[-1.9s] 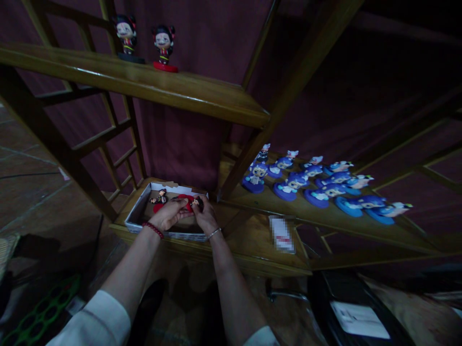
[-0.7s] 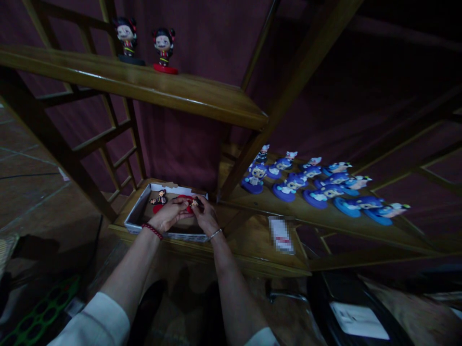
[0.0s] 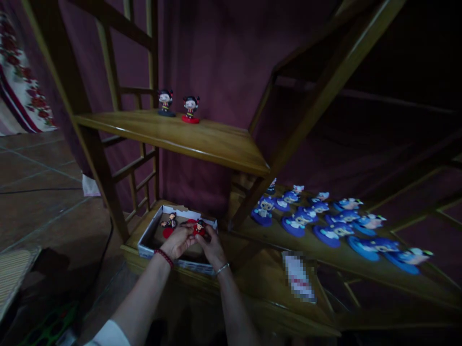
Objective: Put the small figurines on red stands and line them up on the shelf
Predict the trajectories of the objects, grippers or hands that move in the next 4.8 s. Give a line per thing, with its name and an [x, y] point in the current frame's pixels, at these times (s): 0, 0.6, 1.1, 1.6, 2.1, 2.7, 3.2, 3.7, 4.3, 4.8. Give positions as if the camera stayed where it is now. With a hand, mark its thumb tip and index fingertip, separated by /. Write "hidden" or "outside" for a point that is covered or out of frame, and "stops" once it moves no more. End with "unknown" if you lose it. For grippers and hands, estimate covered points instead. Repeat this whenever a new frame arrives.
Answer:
orange-clad figurine with black hair: [199, 227] [197, 234] [183, 251] [162, 245] [142, 232] hidden [205, 96] [216, 120] [222, 117] [221, 116]
round red stand: [198, 233] [193, 242] [180, 260] [160, 262] [137, 253] [136, 157] [201, 118] [213, 131] [220, 127] [218, 126]
left hand: [195, 231]/[198, 225] [191, 243]/[190, 234] [178, 264]/[179, 250] [152, 270]/[154, 249] [123, 266]/[127, 235] [125, 166]/[133, 148] [162, 120]/[188, 106] [181, 133]/[204, 119] [204, 131]/[214, 123] [213, 129]/[218, 127]
right hand: [197, 234]/[199, 223] [192, 248]/[193, 233] [169, 271]/[178, 254] [147, 277]/[167, 262] [115, 290]/[139, 236] unknown

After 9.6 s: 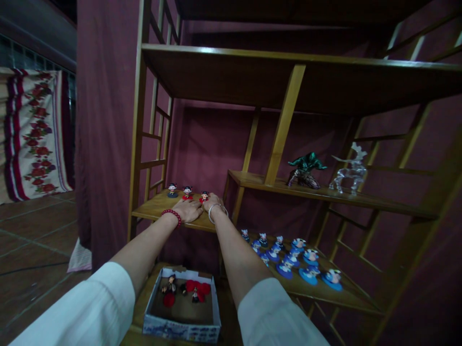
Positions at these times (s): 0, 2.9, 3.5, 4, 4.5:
orange-clad figurine with black hair: [204, 196] [167, 196] stops
round red stand: [204, 201] [166, 201] stops
left hand: [204, 209]/[203, 209] [164, 205]/[163, 204] [161, 205]/[162, 202] [160, 206]/[161, 203] [160, 218]/[163, 212]
right hand: [204, 203]/[206, 199] [166, 202]/[169, 198] unknown

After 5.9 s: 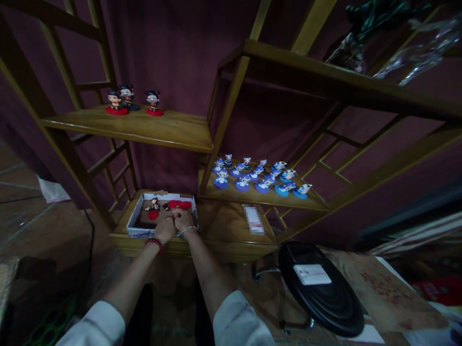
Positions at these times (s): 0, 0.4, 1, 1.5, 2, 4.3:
left hand: [176, 227]/[177, 224] [174, 223]/[177, 219] [177, 224]/[181, 221] [176, 221]/[183, 218] [177, 214]/[184, 209] [173, 218]/[177, 216]
right hand: [177, 216]/[171, 214] [179, 218]/[174, 213] [184, 216]/[181, 209] [179, 216]/[175, 208] [184, 215]/[180, 203] [177, 219]/[175, 218]

